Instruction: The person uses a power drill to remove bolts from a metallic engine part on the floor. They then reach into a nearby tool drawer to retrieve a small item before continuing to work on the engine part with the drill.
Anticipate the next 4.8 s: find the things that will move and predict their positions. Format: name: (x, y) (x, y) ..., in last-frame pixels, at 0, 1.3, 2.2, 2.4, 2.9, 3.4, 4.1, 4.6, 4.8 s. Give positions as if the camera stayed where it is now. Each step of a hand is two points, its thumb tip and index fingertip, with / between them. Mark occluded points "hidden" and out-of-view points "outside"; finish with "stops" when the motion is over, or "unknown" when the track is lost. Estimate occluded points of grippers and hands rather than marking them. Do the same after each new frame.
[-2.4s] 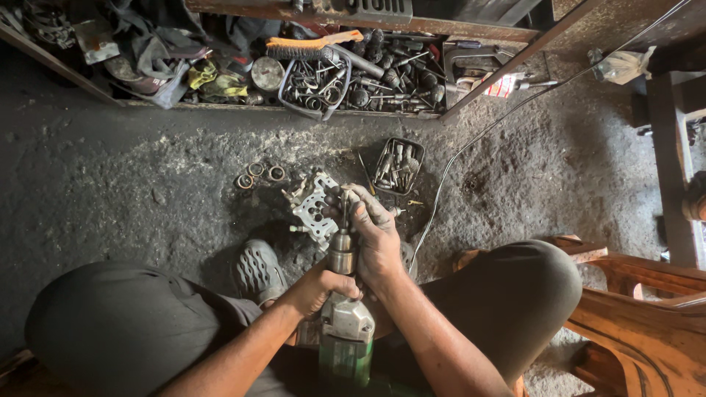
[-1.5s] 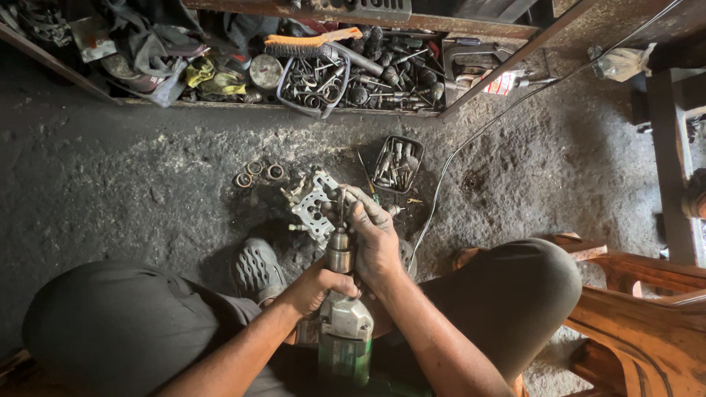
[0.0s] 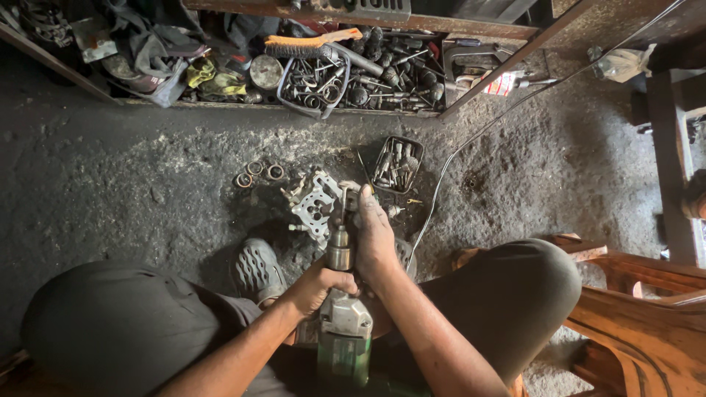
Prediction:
small round gray grinding stone: (352, 201) (340, 207) (340, 209) stops
right hand: (370, 191)/(342, 194) (358, 197)/(332, 196) (360, 201)/(335, 199) (357, 201)/(333, 202) (353, 205)/(332, 199) (358, 206)/(335, 199) (354, 209)/(331, 206) stops

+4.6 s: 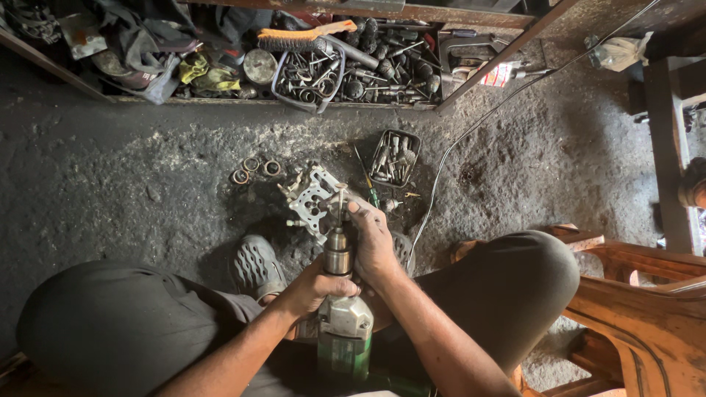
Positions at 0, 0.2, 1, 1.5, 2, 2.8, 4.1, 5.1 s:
small round gray grinding stone: (338, 208) (338, 207) (339, 206) (343, 187) (335, 193) (343, 188) (346, 188) (329, 195)
right hand: (354, 204)/(331, 205) (355, 202)/(332, 204) (354, 202)/(332, 195) (341, 194)/(331, 176) (320, 201)/(322, 203) (326, 191)/(329, 187) (332, 197)/(335, 192) (324, 214)/(320, 173)

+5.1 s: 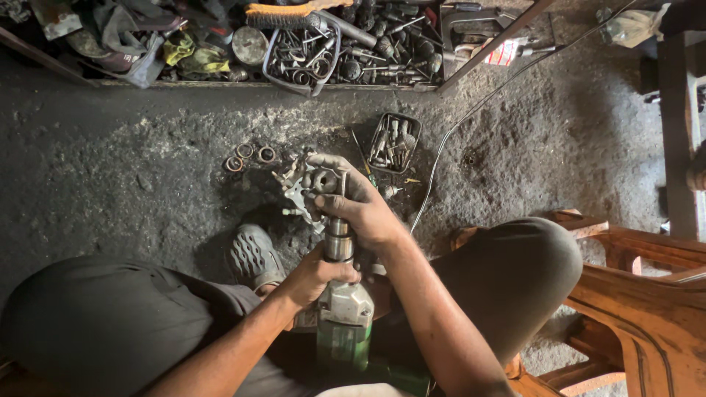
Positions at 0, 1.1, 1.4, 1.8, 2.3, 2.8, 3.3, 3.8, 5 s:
small round gray grinding stone: (324, 182) (336, 178) (347, 181) (352, 173) (350, 175) (348, 175) (349, 174) (351, 174) (332, 177)
right hand: (319, 203)/(315, 159) (326, 189)/(332, 168) (351, 180)/(340, 162) (360, 176)/(355, 162) (352, 179)/(349, 164) (347, 177)/(342, 165) (352, 176)/(346, 171) (352, 174)/(344, 161) (325, 182)/(324, 169)

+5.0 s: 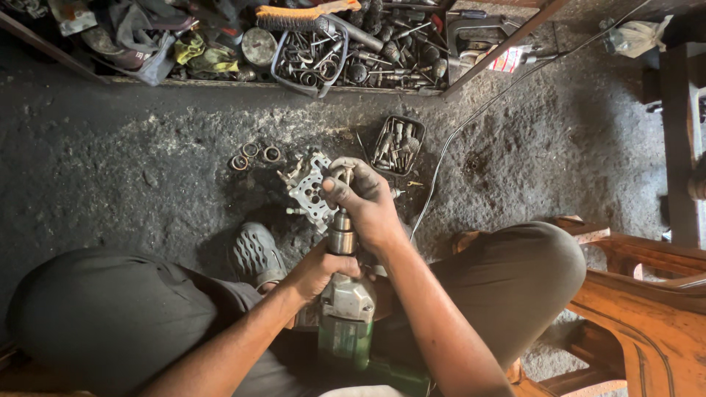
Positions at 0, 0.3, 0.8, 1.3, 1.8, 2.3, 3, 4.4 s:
right hand: (332, 181)/(331, 168) (331, 182)/(339, 166) (322, 187)/(333, 148) (332, 172)/(344, 144) (340, 169)/(352, 152) (342, 171)/(356, 153) (339, 173)/(351, 159) (326, 177)/(334, 174)

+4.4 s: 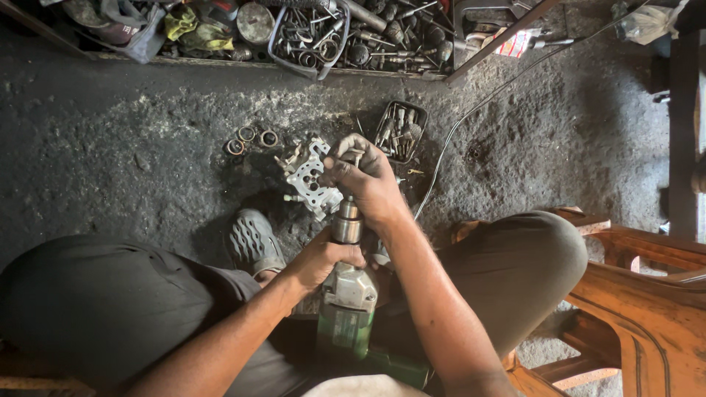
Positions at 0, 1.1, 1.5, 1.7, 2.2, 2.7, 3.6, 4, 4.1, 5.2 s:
small round gray grinding stone: (346, 160) (362, 163) (360, 162) (361, 160) (361, 160) (361, 160) (362, 158) (363, 157) (364, 156) (341, 165)
right hand: (326, 164)/(335, 161) (363, 162)/(358, 149) (366, 163)/(355, 147) (365, 161)/(355, 141) (368, 159)/(360, 142) (364, 159)/(360, 147) (367, 158)/(354, 147) (369, 158)/(354, 145) (368, 154)/(349, 144) (348, 170)/(329, 158)

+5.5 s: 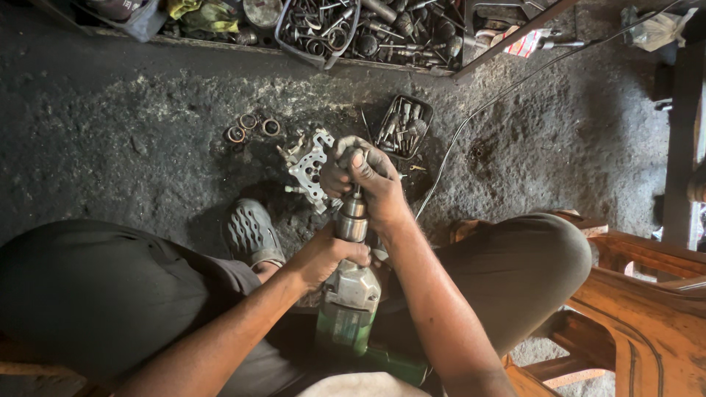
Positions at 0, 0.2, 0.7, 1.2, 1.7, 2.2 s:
right hand: (357, 156)/(338, 157) (355, 156)/(339, 154) (349, 152)/(341, 145) stops

